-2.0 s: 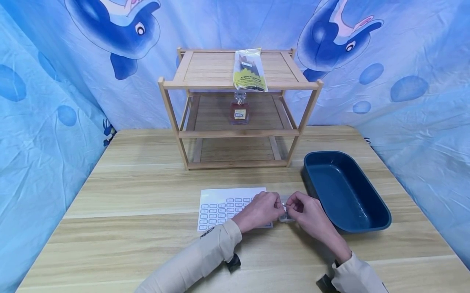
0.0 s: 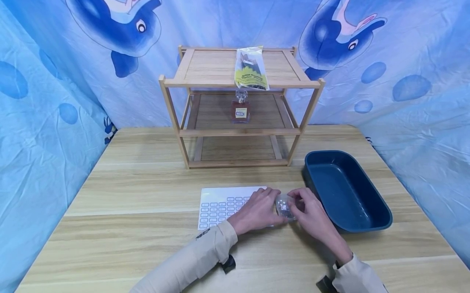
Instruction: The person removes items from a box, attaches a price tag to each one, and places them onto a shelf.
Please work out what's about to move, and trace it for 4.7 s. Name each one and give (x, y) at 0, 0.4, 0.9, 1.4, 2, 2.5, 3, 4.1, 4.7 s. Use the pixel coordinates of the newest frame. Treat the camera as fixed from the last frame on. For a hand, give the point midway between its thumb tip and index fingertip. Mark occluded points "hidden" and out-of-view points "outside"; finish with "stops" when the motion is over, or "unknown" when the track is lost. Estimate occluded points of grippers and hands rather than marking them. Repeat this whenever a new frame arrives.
small white price sticker: (283, 207) (283, 207) (282, 206) (279, 208) (276, 203) (277, 197) (275, 193) (272, 191) (269, 186)
small clear plastic box of metal pieces: (285, 207) (284, 206) (283, 205) (280, 207) (277, 202) (278, 197) (276, 193) (273, 190) (270, 185)
left hand: (281, 208) (281, 209) (278, 207) (274, 208) (266, 201) (230, 181) (184, 151) (173, 128) (172, 129)
right hand: (286, 200) (284, 201) (284, 204) (279, 210) (277, 205) (277, 199) (275, 194) (273, 192) (269, 187)

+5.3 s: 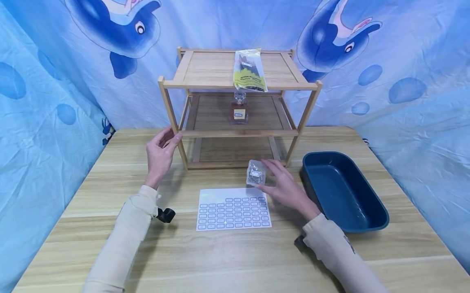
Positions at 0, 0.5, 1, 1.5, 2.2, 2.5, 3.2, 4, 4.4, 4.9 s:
small white price sticker: (255, 173) (248, 166) (242, 159) (237, 153) (236, 150) stops
small clear plastic box of metal pieces: (256, 173) (250, 166) (244, 159) (239, 153) (237, 150) stops
right hand: (255, 174) (248, 166) (242, 158) (237, 152) (234, 148) (235, 148) (235, 148) (234, 148) (234, 147) (243, 150)

